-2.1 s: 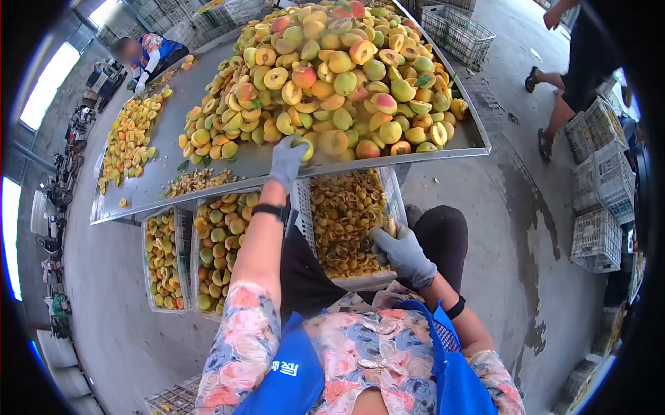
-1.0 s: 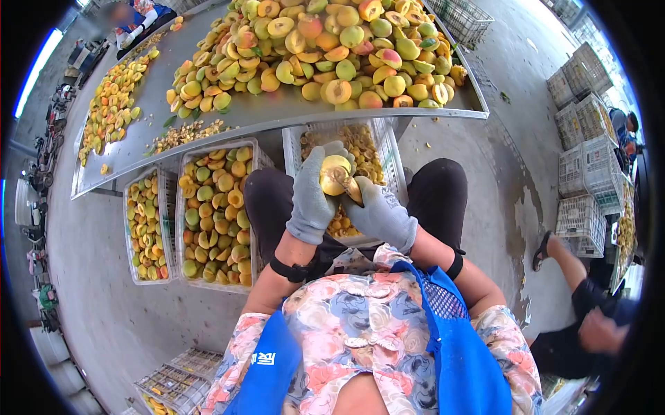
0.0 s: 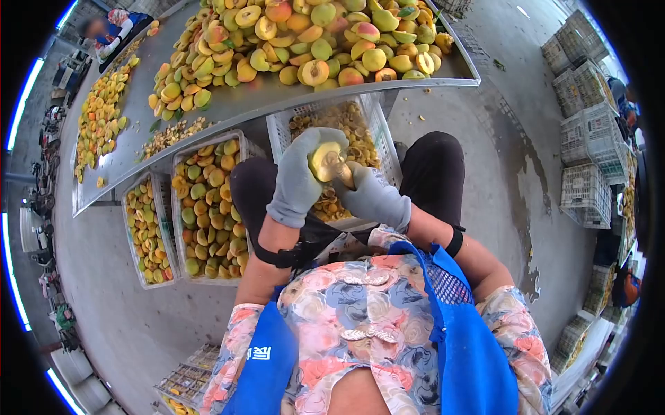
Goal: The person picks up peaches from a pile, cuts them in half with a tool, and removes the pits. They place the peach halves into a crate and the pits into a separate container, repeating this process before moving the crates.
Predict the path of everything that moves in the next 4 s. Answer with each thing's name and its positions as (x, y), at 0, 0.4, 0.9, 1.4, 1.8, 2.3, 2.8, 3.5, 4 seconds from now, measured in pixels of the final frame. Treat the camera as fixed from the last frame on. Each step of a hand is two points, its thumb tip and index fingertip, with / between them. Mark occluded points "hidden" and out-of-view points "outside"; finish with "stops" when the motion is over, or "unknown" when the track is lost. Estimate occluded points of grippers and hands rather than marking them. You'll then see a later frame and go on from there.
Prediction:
wooden-handled pitting tool: (342, 171) (336, 178) (334, 183) (334, 191) (333, 191) (355, 193) (350, 182) (348, 158) (296, 143)
yellow-green peach half: (326, 161) (328, 165) (327, 164) (333, 173) (294, 156) hidden hidden hidden hidden
green-skinned peach half: (202, 99) (202, 99) (202, 99) (202, 99) (202, 99) (202, 99) (202, 99) (198, 100) (271, 140)
left hand: (327, 142)/(336, 135) (305, 134)/(332, 144) (307, 128)/(330, 147) (314, 138)/(334, 159) (266, 133)/(289, 135) (186, 236)/(183, 236) (158, 175)/(157, 171) (196, 90)/(196, 91) (275, 142)/(261, 122)
right hand: (335, 182)/(339, 177) (338, 193)/(343, 185) (322, 205)/(330, 204) (333, 211)/(338, 218) (320, 195)/(324, 198) (349, 202)/(356, 200) (347, 182)/(353, 180) (340, 168)/(344, 167) (293, 155)/(302, 149)

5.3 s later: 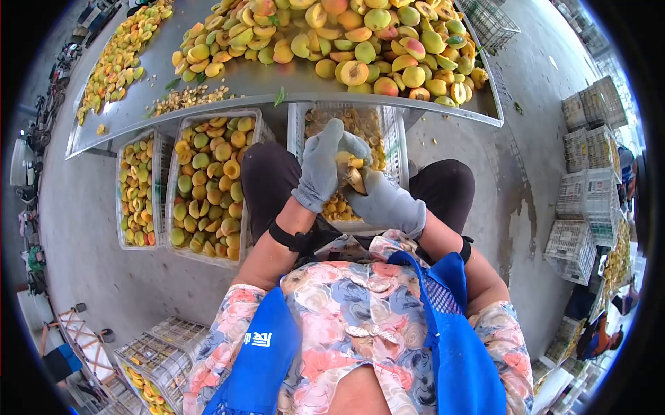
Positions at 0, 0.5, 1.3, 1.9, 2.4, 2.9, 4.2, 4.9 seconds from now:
wooden-handled pitting tool: (354, 178) (354, 177) (350, 177) (357, 162) (357, 156) (412, 137) (304, 174) (343, 175)
orange-red peach half: (283, 53) (283, 53) (283, 53) (283, 53) (289, 69) (376, 136) (261, 177) (331, 167)
left hand: (333, 121)/(359, 150) (327, 122)/(343, 135) (182, 198)/(177, 198) (239, 68)/(232, 57) (287, 73)/(294, 51) (374, 128)/(378, 118) (241, 153)/(271, 141) (301, 134)/(337, 148)
right hand: (353, 206)/(357, 198) (348, 195)/(349, 200) (339, 185)/(345, 191) (346, 171)/(349, 177) (357, 168)/(355, 170) (399, 142)/(388, 138) (303, 188)/(307, 175) (341, 192)/(345, 180)

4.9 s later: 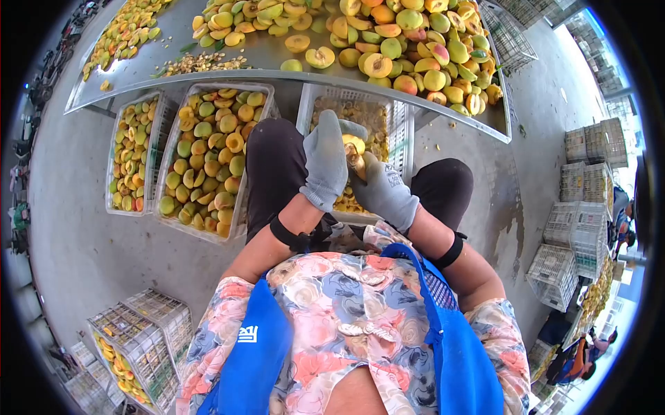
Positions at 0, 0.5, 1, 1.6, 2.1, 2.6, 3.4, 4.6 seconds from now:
wooden-handled pitting tool: (355, 162) (356, 168) (371, 182) (366, 155) (339, 149) (364, 147) (348, 141) (350, 134)
left hand: (327, 111)/(359, 132) (332, 109)/(362, 138) (342, 109)/(364, 144) (195, 172)/(198, 170) (210, 185)/(206, 175) (177, 131)/(173, 134) (189, 125)/(185, 120) (194, 98)/(189, 97)
right hand: (351, 178)/(356, 166) (346, 189)/(345, 193) (376, 201)/(376, 206) (359, 164)/(357, 171) (328, 159)/(329, 166) (352, 156)/(353, 163) (339, 155)/(340, 160) (339, 143)/(341, 150)

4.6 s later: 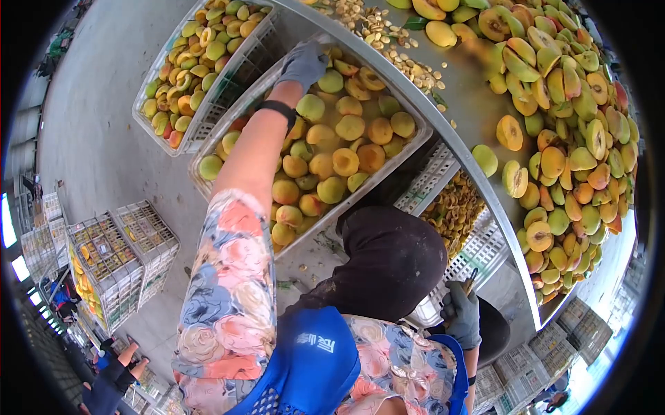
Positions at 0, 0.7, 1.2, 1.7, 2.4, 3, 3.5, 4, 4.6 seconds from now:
wooden-handled pitting tool: (469, 283) (476, 283) (498, 303) (483, 289) (493, 285) (498, 322) (495, 342) (483, 353) (466, 335)
orange peach half: (509, 132) (509, 132) (509, 132) (509, 132) (509, 132) (520, 141) (509, 280) (486, 347) (482, 355)
left hand: (324, 54)/(317, 47) (323, 104)/(313, 81) (231, 133)/(232, 124) (308, 221)/(293, 191) (269, 121)/(277, 104) (526, 152)/(515, 139) (532, 264)/(543, 268) (507, 348)/(519, 335) (508, 354)/(500, 354)
right hand: (455, 285)/(449, 285) (462, 285)/(457, 285) (485, 297)/(480, 294) (466, 283)/(465, 274) (477, 280)/(475, 275) (489, 318)/(486, 313) (485, 341)/(485, 338) (467, 360)/(481, 354) (453, 342)/(467, 337)

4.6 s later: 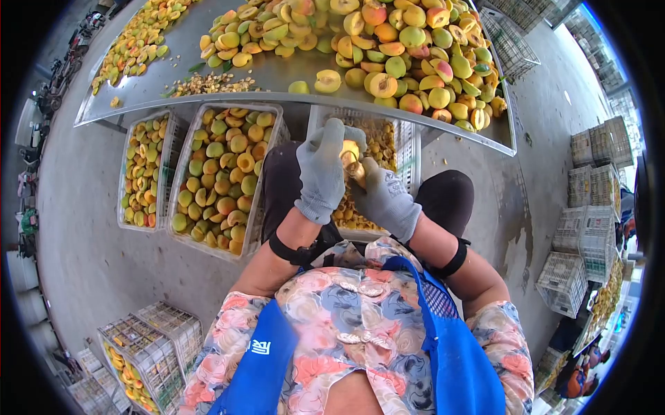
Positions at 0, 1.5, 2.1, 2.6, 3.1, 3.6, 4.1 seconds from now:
wooden-handled pitting tool: (355, 170) (347, 183) (347, 200) (375, 194) (370, 178) (369, 169) (372, 160)
orange peach half: (350, 155) (352, 162) (351, 141) (210, 139) hidden hidden hidden
left hand: (336, 122)/(358, 138) (334, 127)/(360, 145) (334, 112)/(353, 117) (199, 130)/(203, 127) (213, 121)/(202, 113) (176, 122)/(180, 120) (246, 57)/(237, 48)
right hand: (352, 185)/(359, 172) (340, 203)/(339, 209) (345, 205)/(349, 194) (373, 199)/(378, 196) (367, 185)/(369, 184) (358, 173)/(364, 175) (362, 161)/(367, 165)

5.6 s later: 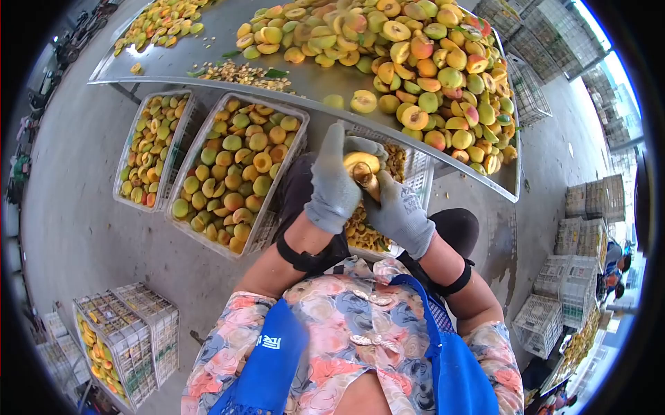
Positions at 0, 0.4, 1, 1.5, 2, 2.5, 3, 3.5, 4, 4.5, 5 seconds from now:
wooden-handled pitting tool: (368, 182) (377, 199) (404, 208) (391, 214) (371, 188) (317, 142) (299, 126) (394, 148) (284, 91) (226, 91) (211, 88)
yellow peach half: (361, 165) (374, 179) (379, 171) (186, 174) (192, 201) (208, 147) (278, 128) hidden hidden hidden hidden
left hand: (332, 131)/(364, 148) (354, 137)/(374, 170) (380, 152)/(383, 153) (200, 165)/(186, 155) (174, 198)/(183, 185) (193, 142)/(199, 128) (268, 125)/(271, 114) (194, 155)/(188, 147) (210, 132)/(208, 126) (262, 93)/(256, 82) (258, 87)/(255, 77)
right hand: (368, 198)/(371, 180) (365, 225)/(364, 220) (397, 231)/(398, 238) (386, 215)/(392, 215) (360, 193)/(364, 195) (299, 152)/(303, 154) (285, 134)/(289, 136) (378, 146)/(378, 151) (281, 93)/(275, 76) (228, 93)/(222, 79) (212, 90)/(204, 79)

